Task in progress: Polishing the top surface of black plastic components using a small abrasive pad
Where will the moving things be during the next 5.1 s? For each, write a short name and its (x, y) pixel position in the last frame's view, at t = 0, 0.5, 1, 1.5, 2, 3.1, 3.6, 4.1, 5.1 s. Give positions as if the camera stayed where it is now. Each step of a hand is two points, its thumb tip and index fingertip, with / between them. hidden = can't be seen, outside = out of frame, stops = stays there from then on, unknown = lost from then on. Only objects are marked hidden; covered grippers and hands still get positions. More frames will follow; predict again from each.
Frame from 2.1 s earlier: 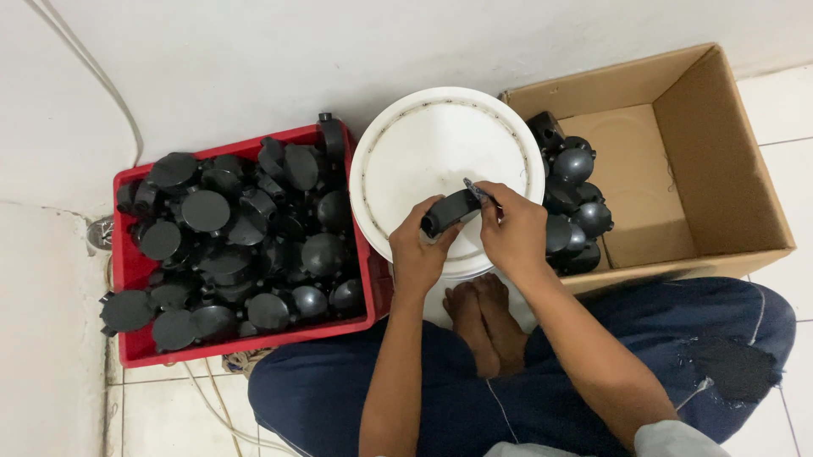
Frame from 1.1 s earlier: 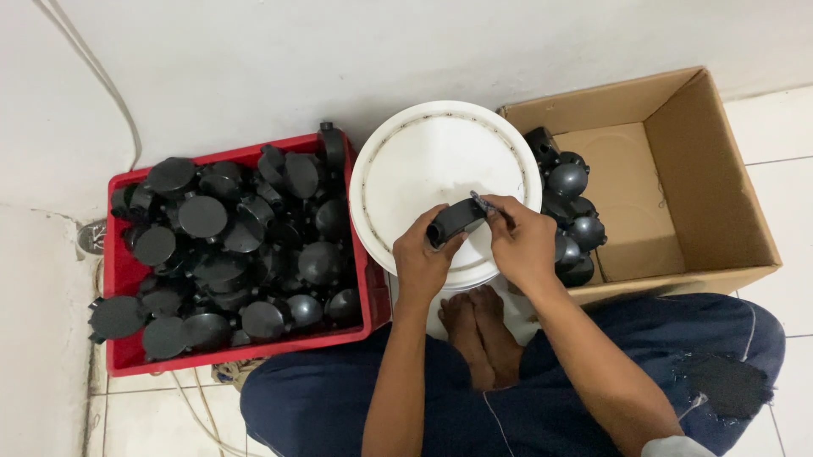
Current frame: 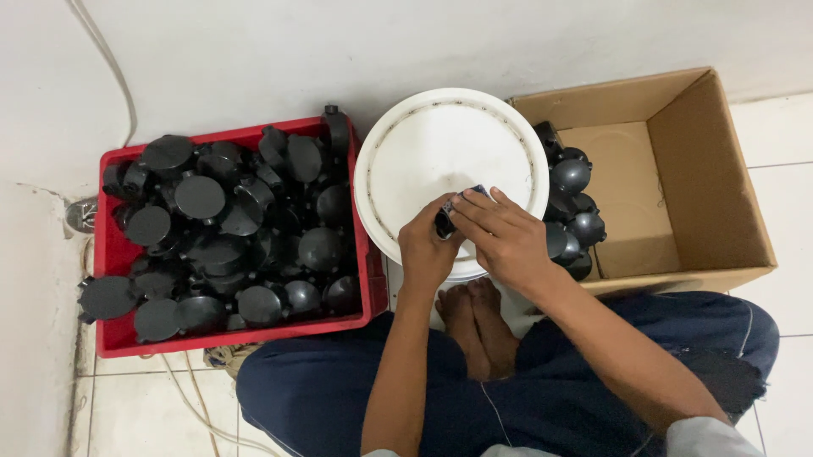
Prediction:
round black plastic component: (456, 215) (459, 219) (471, 212) (459, 212) (464, 202) (472, 202) (468, 202) stops
small gray-blue abrasive pad: (467, 197) (469, 200) (487, 213) (463, 216) (468, 217) (449, 204) (445, 198) (449, 194) (483, 179)
left hand: (471, 226)/(456, 196) (475, 230)/(462, 199) (482, 226)/(437, 179) (471, 250)/(437, 189) (472, 241)/(435, 184) (473, 241)/(425, 180) (473, 243)/(425, 181) (474, 237)/(428, 183) (478, 244)/(435, 185)
right hand: (469, 223)/(449, 215) (479, 216)/(457, 209) (503, 223)/(486, 212) (476, 232)/(459, 220) (479, 229)/(465, 221) (463, 221)/(442, 214) (466, 215)/(443, 205) (468, 210)/(445, 202) (487, 201)/(467, 191)

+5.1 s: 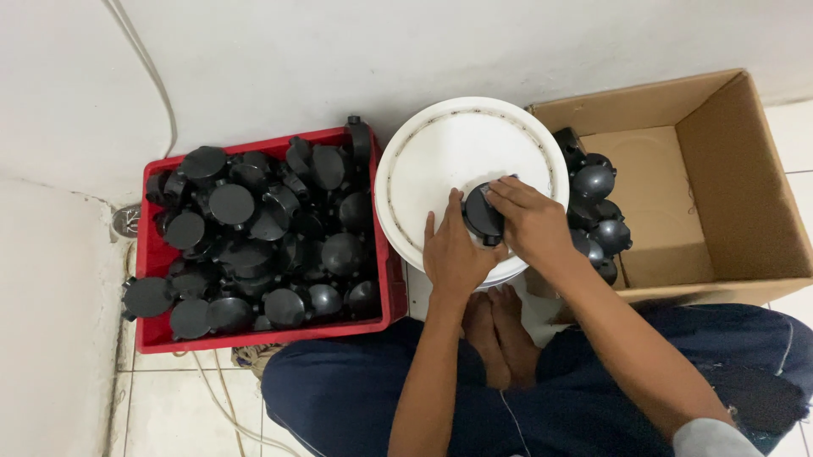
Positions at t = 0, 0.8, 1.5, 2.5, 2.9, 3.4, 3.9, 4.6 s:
small gray-blue abrasive pad: (503, 185) (527, 198) (539, 213) (518, 203) (513, 199) (509, 216) stops
left hand: (498, 248)/(456, 191) (521, 248)/(474, 191) (504, 232)/(481, 200) (500, 240)/(489, 205) stops
right hand: (508, 206)/(487, 197) (543, 212)/(530, 197) (525, 206)/(538, 185) (510, 202)/(529, 197) (502, 199)/(523, 196) (497, 214)/(519, 215) (502, 205)/(526, 213) (499, 213)/(522, 222)

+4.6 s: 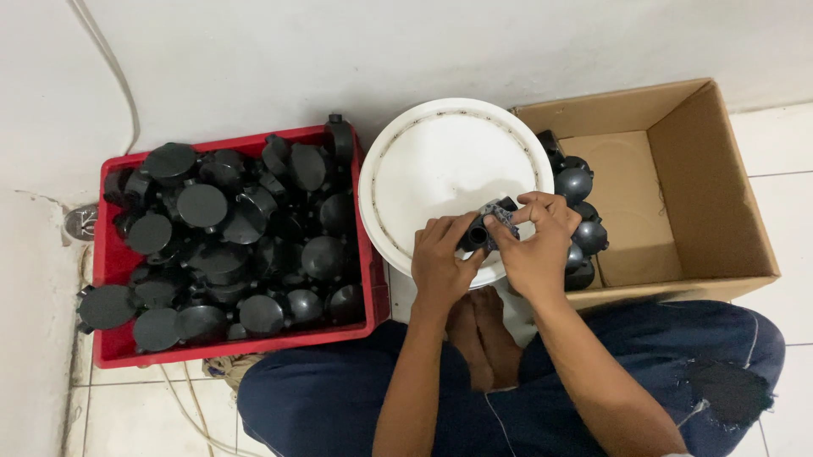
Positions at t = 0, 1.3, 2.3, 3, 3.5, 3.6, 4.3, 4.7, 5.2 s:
round black plastic component: (486, 226) (489, 232) (486, 226) (475, 221) (469, 224) (470, 223) (485, 231) stops
small gray-blue abrasive pad: (499, 220) (504, 223) (493, 207) (507, 251) (509, 255) (507, 254) (546, 216) (521, 236) (529, 251)
left hand: (485, 251)/(477, 215) (492, 250)/(480, 218) (488, 247)/(476, 217) (482, 238)/(475, 217) (480, 242)/(483, 223) (482, 238)/(485, 222) (483, 246)/(471, 216) (484, 251)/(479, 218) (487, 252)/(494, 234)
right hand: (488, 219)/(512, 229) (492, 219)/(518, 224) (481, 204)/(506, 211) (511, 252)/(507, 239) (498, 253)/(491, 251) (508, 251)/(506, 252) (546, 217)/(538, 207) (533, 233)/(513, 226) (518, 246)/(512, 246)

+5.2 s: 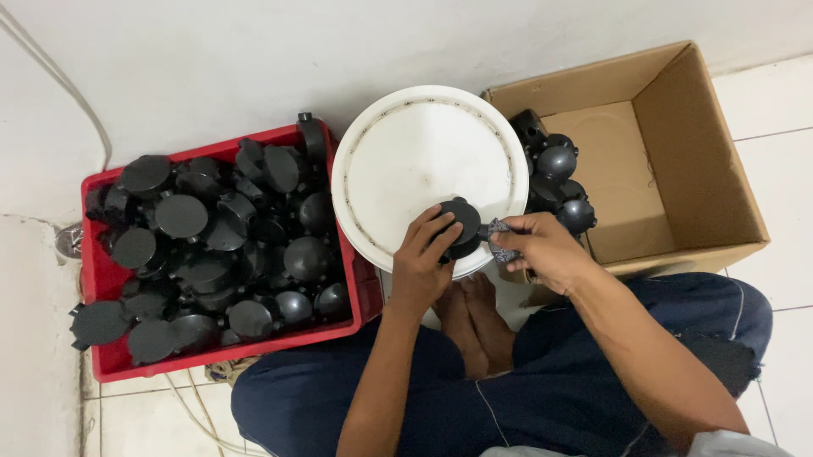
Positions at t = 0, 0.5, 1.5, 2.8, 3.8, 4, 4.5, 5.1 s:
round black plastic component: (457, 227) (445, 221) (447, 220) (451, 215) stops
small gray-blue abrasive pad: (502, 240) (497, 230) (496, 214) (467, 218) (441, 227) (472, 224) (463, 238) (465, 227)
left hand: (459, 243)/(462, 225) (447, 240)/(439, 222) (445, 232)/(442, 216) (473, 247)/(432, 186) (460, 241)/(408, 190) (465, 247)/(409, 188) (457, 246)/(403, 184) (460, 243)/(407, 186)
right hand: (490, 235)/(484, 235) (499, 224)/(494, 225) (496, 205)/(486, 208) (481, 228)/(464, 216) (454, 236)/(437, 230) (493, 238)/(471, 228) (483, 246)/(461, 240) (489, 241)/(464, 228)

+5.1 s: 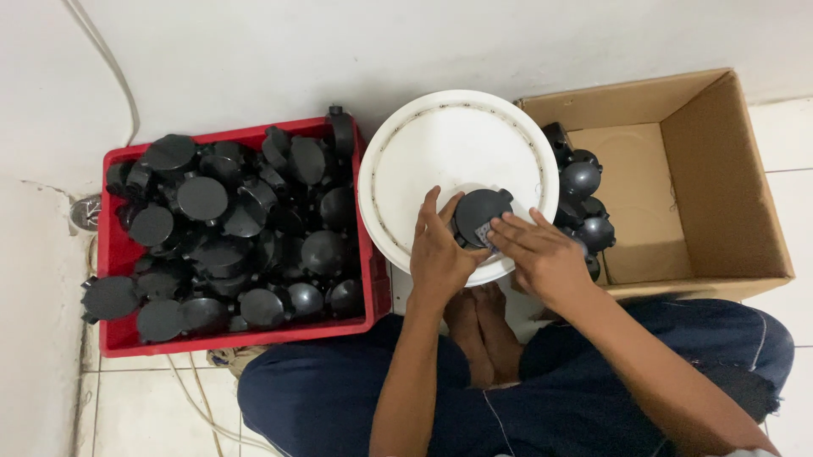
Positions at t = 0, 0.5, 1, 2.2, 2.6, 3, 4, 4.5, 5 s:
round black plastic component: (481, 217) (482, 218) (480, 220) (472, 208) (583, 255) (614, 245) (573, 240) (549, 250) hidden
small gray-blue abrasive pad: (488, 235) (481, 245) (471, 241) (501, 212) (508, 205) stops
left hand: (484, 251)/(437, 189) (475, 249)/(433, 187) (480, 249)/(428, 185) (490, 234)/(454, 186) (581, 275)/(564, 230) (609, 240)/(579, 243) (582, 251)/(544, 225) (432, 309)/(427, 293) (245, 270)/(203, 253)
right hand: (515, 251)/(490, 236) (508, 257)/(484, 251) (497, 252)/(472, 247) (512, 225)/(500, 194) (591, 277)/(604, 240) (624, 259)/(637, 254) (584, 242)/(589, 225) (479, 311)/(472, 304) (282, 261)/(285, 246)

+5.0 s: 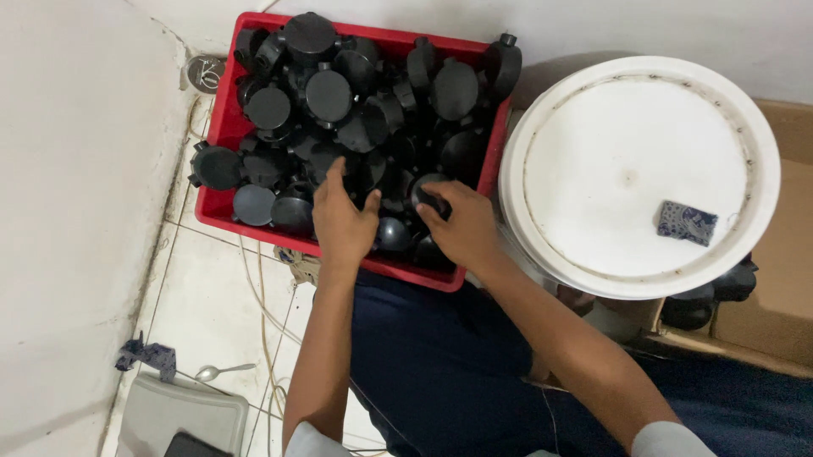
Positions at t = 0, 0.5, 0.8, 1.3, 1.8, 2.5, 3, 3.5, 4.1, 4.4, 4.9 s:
small gray-blue abrasive pad: (686, 222) (686, 222) (686, 222) (686, 222) (686, 222) (686, 222) (686, 222) (695, 216) (649, 206) (623, 199) (628, 204)
round black plastic component: (363, 128) (363, 128) (363, 128) (370, 129) (419, 160) (607, 225) (614, 222) (622, 218) stops
left hand: (375, 194)/(339, 161) (334, 138)/(295, 101) (329, 137)/(290, 94) (345, 130)/(298, 93) (378, 160)/(365, 116) (589, 253)/(621, 187) (605, 256)/(604, 181) (633, 270)/(631, 171) (656, 272)/(636, 162) (633, 266)/(621, 160) (639, 265)/(621, 154)
right hand: (419, 200)/(424, 183) (364, 142)/(386, 130) (363, 155)/(383, 133) (369, 153)/(392, 120) (421, 198)/(454, 157) (617, 274)/(669, 225) (616, 267)/(689, 219) (698, 236)/(698, 224) (680, 227)/(674, 205) (651, 221)/(632, 205) (649, 228)/(637, 211)

